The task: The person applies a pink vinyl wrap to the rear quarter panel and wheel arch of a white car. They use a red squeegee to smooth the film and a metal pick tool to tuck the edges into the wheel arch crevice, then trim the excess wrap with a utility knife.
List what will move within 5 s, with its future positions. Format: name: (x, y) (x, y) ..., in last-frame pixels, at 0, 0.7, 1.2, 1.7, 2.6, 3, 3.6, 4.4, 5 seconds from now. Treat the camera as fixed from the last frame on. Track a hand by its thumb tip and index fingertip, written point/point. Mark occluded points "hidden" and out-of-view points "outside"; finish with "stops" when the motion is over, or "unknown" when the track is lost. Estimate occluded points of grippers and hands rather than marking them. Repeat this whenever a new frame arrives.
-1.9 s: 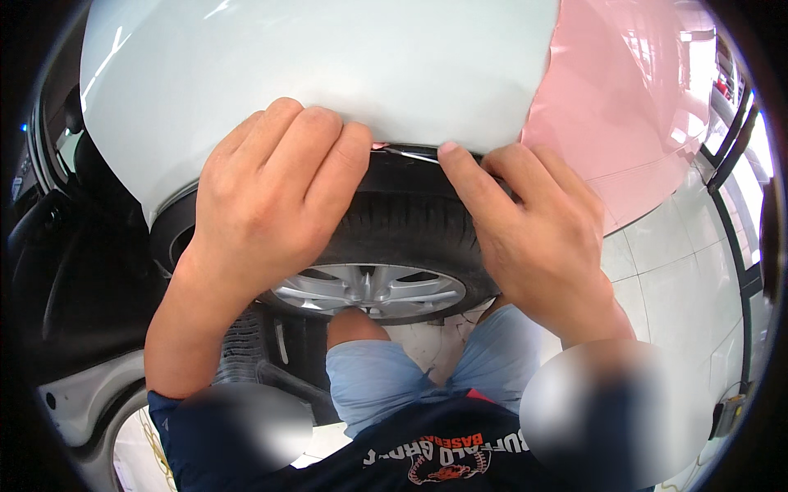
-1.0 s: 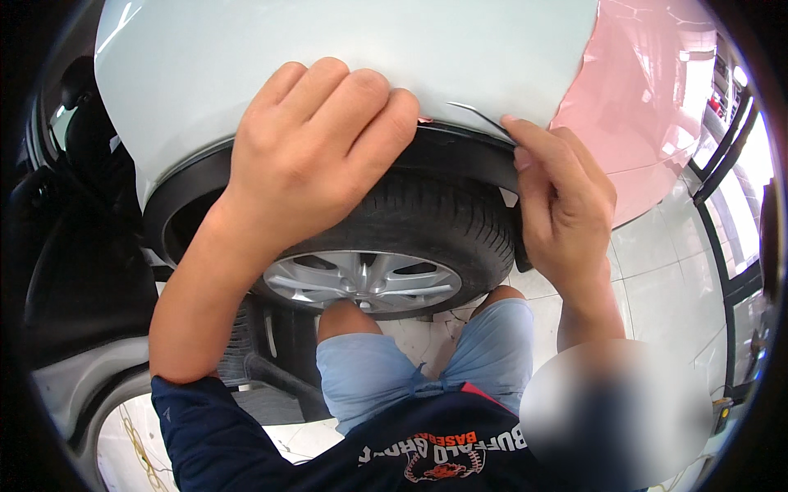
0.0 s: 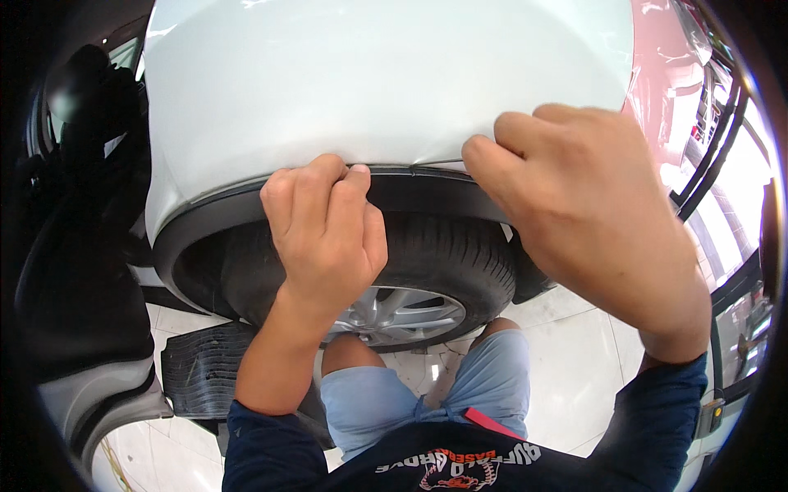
metal pick tool: (451, 161) (411, 168) (426, 158) (488, 126) (488, 126) (364, 89) (368, 150) (339, 217) (349, 239)
red plastic wedge squeegee: (495, 423) (495, 423) (495, 423) (495, 423) (600, 276) (698, 165) (628, 85) (616, 88) (584, 55)
left hand: (344, 198)/(357, 174) (343, 195)/(355, 176) (347, 195)/(360, 174) (343, 213)/(346, 166) (488, 152)/(491, 87) (396, 89)/(397, 85) (404, 155)/(397, 143) (384, 191)/(398, 168) (412, 207)/(410, 179)
right hand: (509, 184)/(502, 166) (502, 174)/(502, 165) (499, 153)/(497, 147) (510, 403)/(511, 383) (570, 326)/(579, 269) (701, 116)/(635, 38) (686, 27)/outside (650, 6)/outside (489, 64)/(476, 31)

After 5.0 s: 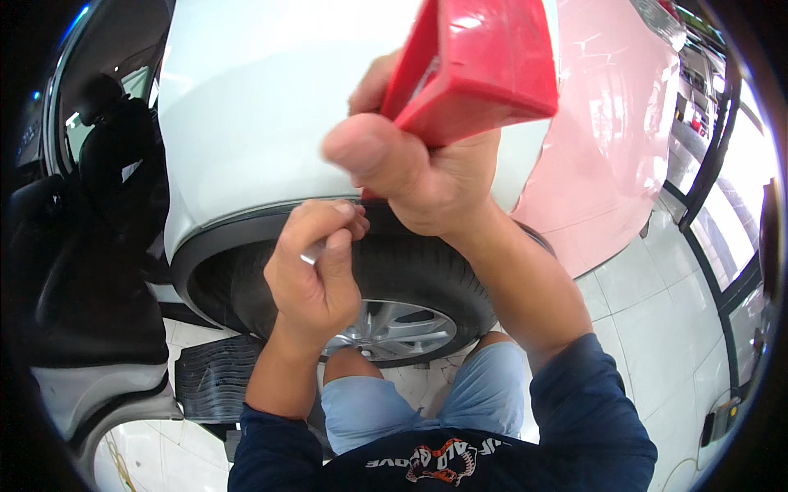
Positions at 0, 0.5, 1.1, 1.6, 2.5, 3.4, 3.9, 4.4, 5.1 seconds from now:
metal pick tool: (315, 251) (271, 229) (281, 249) (246, 258) (261, 218) (358, 263) (365, 257) (408, 269) (402, 232)
red plastic wedge squeegee: (449, 86) (242, 149) (232, 204) (225, 211) (271, 107) (531, 176) (573, 184) (573, 246) (569, 194)
left hand: (345, 225)/(342, 205) (315, 206)/(308, 166) (318, 201)/(328, 160) (282, 210)/(304, 165) (323, 170)/(323, 156) (335, 238)/(350, 191) (341, 222)/(356, 201) (383, 241)/(395, 203) (385, 221)/(393, 210)
right hand: (308, 147)/(343, 105) (287, 209)/(304, 152) (441, 233)/(439, 202) (421, 238)/(434, 224) (442, 243)/(452, 205) (472, 175)/(484, 120) (563, 198)/(587, 133) (514, 231)/(563, 198) (489, 191)/(507, 159)

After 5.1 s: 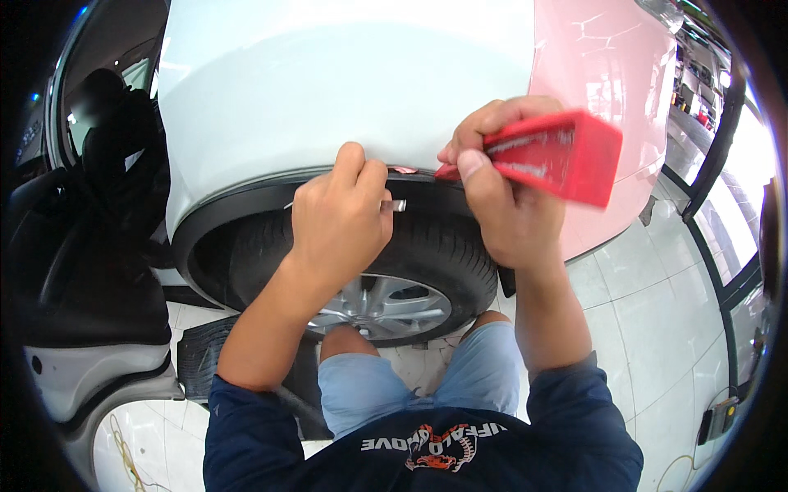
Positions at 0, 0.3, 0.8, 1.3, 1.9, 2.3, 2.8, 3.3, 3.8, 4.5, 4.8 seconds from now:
metal pick tool: (389, 205) (445, 228) (523, 262) (528, 280) (578, 241) (643, 193) (500, 159) (465, 175) (446, 188) (437, 176) (436, 170)
red plastic wedge squeegee: (536, 154) (523, 173) stops
small pink vinyl scrap: (404, 170) (404, 170) (404, 170) (408, 181) (412, 193) (413, 200) (414, 200) (414, 201) (415, 201) (414, 189) (407, 188)
left hand: (370, 192)/(376, 181) (369, 241)/(383, 209) (424, 244)/(416, 196) (401, 198)/(398, 187) (415, 233)/(412, 201) (415, 204)/(403, 208) (434, 197)/(423, 200) (435, 201)/(422, 195) (419, 209)/(412, 214) (420, 195)/(418, 210) (417, 195)/(420, 206)
right hand: (463, 158)/(477, 124) (499, 185)/(519, 152) (514, 284)/(503, 268) (523, 292)/(517, 274) (583, 240)/(565, 237) (652, 199)/(612, 184) (546, 150)/(508, 146) (517, 171)/(470, 163) (511, 185)/(463, 176) (484, 165)/(443, 168) (488, 155)/(447, 157)

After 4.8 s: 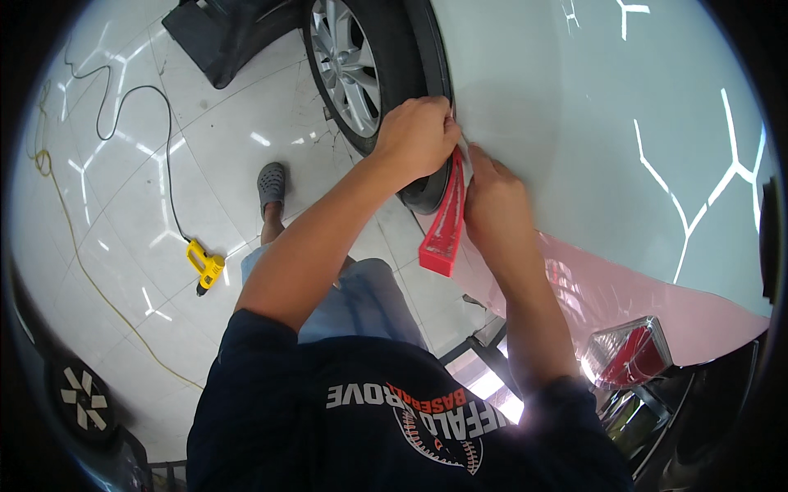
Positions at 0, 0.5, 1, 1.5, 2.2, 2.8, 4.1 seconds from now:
metal pick tool: (465, 141) (462, 140) (462, 137) (461, 127) (458, 75) (524, 129) (357, 294)
small pink vinyl scrap: (453, 114) (453, 119) (452, 118) (451, 117) (380, 53) (253, 120) hidden
left hand: (447, 124)/(440, 125) (446, 127)/(439, 125) (444, 127)/(439, 126) (443, 108)/(437, 115) (371, 54)/(374, 55) (262, 121)/(257, 114) (430, 172)/(440, 159)
right hand: (477, 182)/(477, 149) (473, 177)/(475, 158) (469, 179)/(474, 167) (471, 164)/(471, 154) (469, 116)/(469, 84) (540, 167)/(530, 139) (358, 306)/(357, 297)

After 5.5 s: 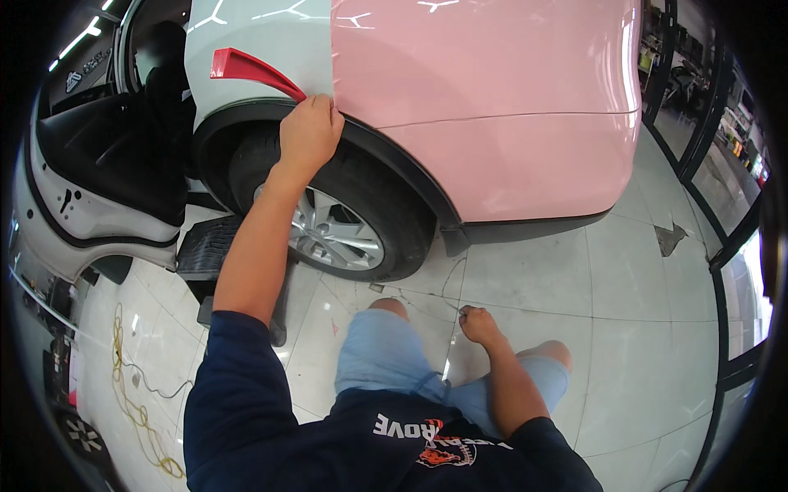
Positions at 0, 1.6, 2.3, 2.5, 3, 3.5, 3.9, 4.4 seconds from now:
red plastic wedge squeegee: (254, 69) (283, 58) (366, 75) (437, 258) (456, 403) (444, 394) stops
pink vinyl wrap sheet: (492, 98) (492, 98) (492, 98) (492, 98) (492, 98) (504, 63) (518, 44) (519, 40)
left hand: (333, 109)/(328, 108) (302, 106)/(298, 102) (301, 112)/(299, 110) (302, 116)/(301, 111) (303, 106)/(299, 105) (304, 104)/(298, 107) (305, 103)/(299, 104) (303, 101)/(297, 101)
right hand: (463, 317)/(463, 314) (284, 75)/(305, 88) (383, 112)/(396, 109) (432, 284)/(452, 256) (464, 380)/(472, 364) (347, 124)/(350, 115) (355, 118)/(359, 111) (367, 119)/(357, 108)

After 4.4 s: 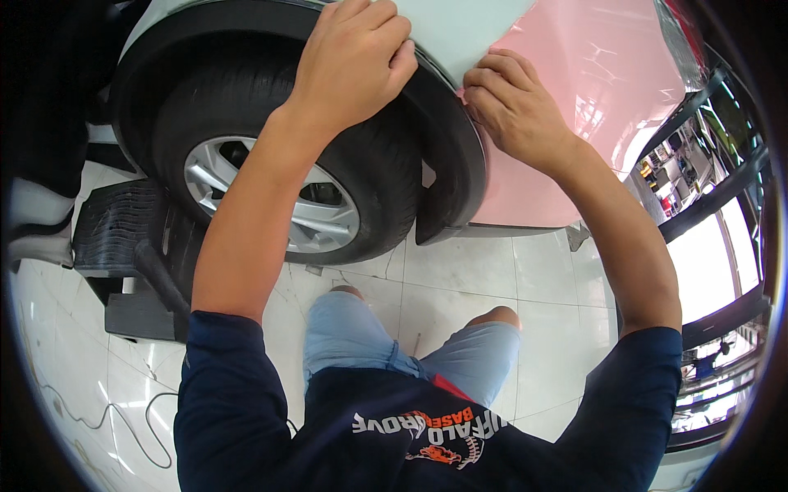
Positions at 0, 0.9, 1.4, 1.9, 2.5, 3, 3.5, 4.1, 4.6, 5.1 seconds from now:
red plastic wedge squeegee: (453, 389) (453, 389) (453, 389) (453, 389) (453, 389) (453, 389) (466, 388) (461, 397) (373, 311) (363, 347)
pink vinyl wrap sheet: (591, 92) (571, 123) (576, 116) (569, 115) (553, 117) (550, 116) (564, 94) (561, 124) (571, 117) (556, 120)
left hand: (414, 46)/(405, 42) (392, 64)/(400, 37) (425, 119)/(449, 91) (445, 102)/(448, 100) (440, 103)/(447, 92) (488, 119)/(456, 101) (465, 83)/(431, 93) (467, 89)/(434, 99) (484, 95)/(458, 103) (380, 18)/outside
right hand: (476, 111)/(470, 92) (477, 116)/(479, 108) (489, 117)/(481, 100) (490, 130)/(494, 127) (488, 135)/(488, 128) (508, 200)/(508, 186) (450, 376)/(450, 368) (465, 408)/(463, 391) (367, 312)/(369, 301) (346, 319)/(350, 311)

